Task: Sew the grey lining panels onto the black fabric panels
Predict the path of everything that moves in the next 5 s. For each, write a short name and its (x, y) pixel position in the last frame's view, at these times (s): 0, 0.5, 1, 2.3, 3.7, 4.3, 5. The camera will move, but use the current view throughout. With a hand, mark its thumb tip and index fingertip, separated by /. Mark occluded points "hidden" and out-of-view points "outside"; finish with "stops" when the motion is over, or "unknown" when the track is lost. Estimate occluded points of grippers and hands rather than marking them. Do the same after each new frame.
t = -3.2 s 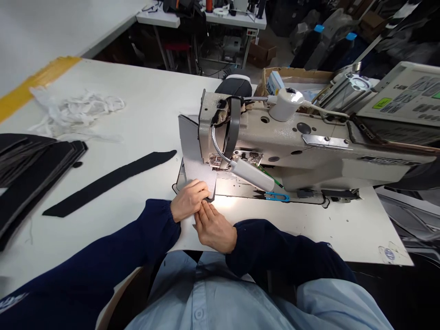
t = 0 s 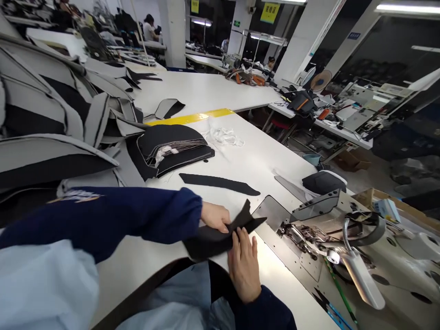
black and grey fabric panel with sewn strip: (219, 237) (213, 244) (237, 223) (234, 237) (256, 217) (271, 202) (271, 200)
grey lining panel: hidden (194, 153) hidden (239, 248) (257, 246) (270, 232) (277, 220)
left hand: (227, 231)/(219, 231) (193, 159)/(188, 160) unknown
right hand: (235, 249)/(230, 232) (238, 254)/(231, 246) (235, 243)/(233, 231) (243, 254)/(241, 246) (251, 265)/(246, 267) (266, 246)/(261, 249) (267, 243)/(262, 240)

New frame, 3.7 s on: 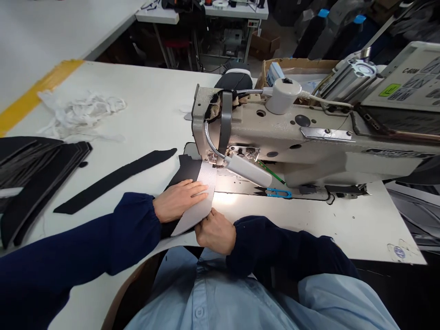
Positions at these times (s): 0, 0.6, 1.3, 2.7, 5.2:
black and grey fabric panel with sewn strip: (180, 182) (187, 155) (185, 153) (178, 143) hidden
grey lining panel: (198, 204) (204, 182) (204, 166) (180, 125) hidden
long black fabric strip: (115, 178) (115, 178) (115, 178) (115, 178) (161, 244)
left hand: (193, 203)/(206, 198) (199, 183)/(208, 178) (196, 180)/(208, 178) (206, 171)/(207, 173) outside
right hand: (199, 224)/(199, 227) (205, 197)/(206, 200) (205, 193)/(204, 193) (205, 185)/(201, 179) (193, 217)/(178, 214)

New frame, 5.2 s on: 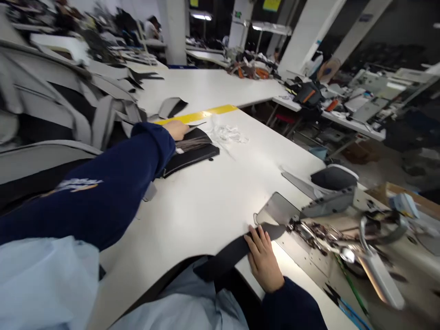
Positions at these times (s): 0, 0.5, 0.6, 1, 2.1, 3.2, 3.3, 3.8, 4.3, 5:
long black fabric strip: (237, 250) (248, 246) (250, 247) (250, 245) (247, 252) (276, 267) (276, 265) (287, 250) (296, 240) (295, 246)
wide grey and black fabric panel: (192, 126) (243, 214) (242, 203) (244, 199) (260, 211) (262, 209) (262, 208) (269, 207) (278, 210) (279, 210)
left hand: (185, 133)/(182, 131) (242, 215)/(254, 207) (240, 229)/(257, 221) (260, 218)/(271, 216) (276, 233)/(284, 230) (279, 231)/(284, 225) (274, 229)/(283, 225) (275, 220)/(279, 222) (267, 223)/(271, 226) (271, 237)/(278, 239)
right hand: (252, 250)/(242, 236) (246, 246)/(246, 226) (248, 243)/(249, 224) (249, 238)/(253, 222) (252, 237)/(249, 228) (264, 255)/(262, 243) (264, 259)/(264, 244) (268, 260)/(267, 241) (266, 264)/(267, 241) (259, 263)/(257, 252)

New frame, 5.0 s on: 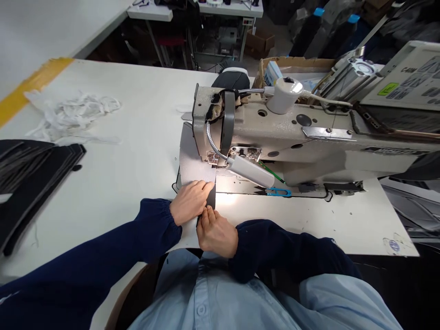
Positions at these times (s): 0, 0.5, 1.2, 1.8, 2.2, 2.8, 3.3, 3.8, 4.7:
long black fabric strip: (210, 194) (208, 198) (210, 176) (209, 167) (206, 164) (181, 206) (184, 221) (197, 179) (200, 216)
wide grey and black fabric panel: (194, 165) (194, 159) (191, 140) (191, 133) (192, 132) (169, 233) (159, 233) (166, 178) (167, 218)
grey lining panel: hidden hidden hidden hidden hidden hidden (27, 185) (85, 202) (178, 230)
left hand: (198, 197)/(209, 191) (198, 192)/(208, 197) (206, 173)/(211, 174) (205, 165)/(205, 169) (190, 150)/(197, 143) (178, 204)/(171, 212) (21, 192)/(17, 196) unknown
right hand: (202, 225)/(200, 216) (195, 222)/(194, 212) (199, 192)/(198, 184) (199, 187)/(197, 177) (202, 187)/(198, 177) (194, 208)/(184, 206) (197, 219)/(180, 218) (189, 215)/(180, 211) (194, 218)/(190, 215)

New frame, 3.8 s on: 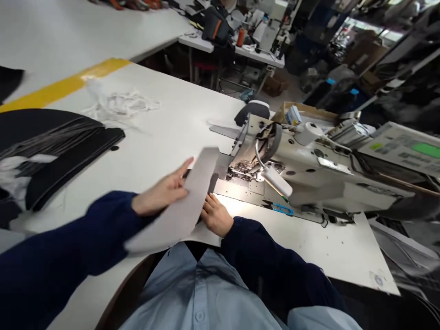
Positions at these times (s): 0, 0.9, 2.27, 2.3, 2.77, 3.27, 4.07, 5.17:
long black fabric strip: (214, 182) (210, 215) (206, 243) (207, 243) (210, 221) (209, 209) (224, 189) (216, 156)
wide grey and black fabric panel: (188, 174) (184, 209) (188, 221) (189, 220) (200, 184) (209, 170) (212, 155) (204, 146)
grey lining panel: (116, 177) (196, 221) (215, 212) (215, 212) (220, 199) (226, 181) (228, 171) (214, 132)
right hand: (201, 212)/(192, 207) (205, 215)/(200, 212) (207, 243)/(205, 244) (207, 242)/(205, 242) (212, 218)/(211, 221) (214, 212)/(213, 214) (215, 201)/(211, 198) (218, 191)/(213, 185)

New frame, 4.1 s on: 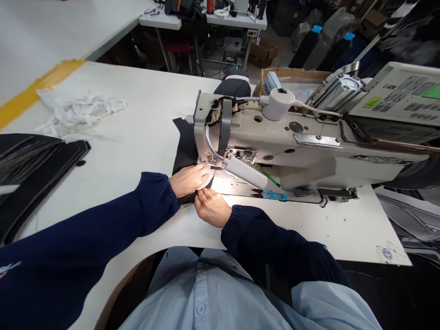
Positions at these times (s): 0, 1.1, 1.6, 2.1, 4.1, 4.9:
long black fabric strip: (206, 186) (192, 152) (188, 151) (203, 168) hidden hidden
wide grey and black fabric panel: (186, 152) (176, 142) (174, 145) (156, 152) hidden hidden
grey lining panel: (205, 167) (181, 125) (179, 133) (160, 140) hidden hidden
left hand: (201, 180)/(204, 179) (205, 176)/(206, 176) (204, 173)/(207, 173) (201, 146)/(201, 149) unknown
right hand: (198, 201)/(196, 197) (202, 189)/(198, 182) (205, 189)/(199, 180) (211, 186)/(205, 179) (175, 217)/(154, 214) (122, 277)/(96, 282)

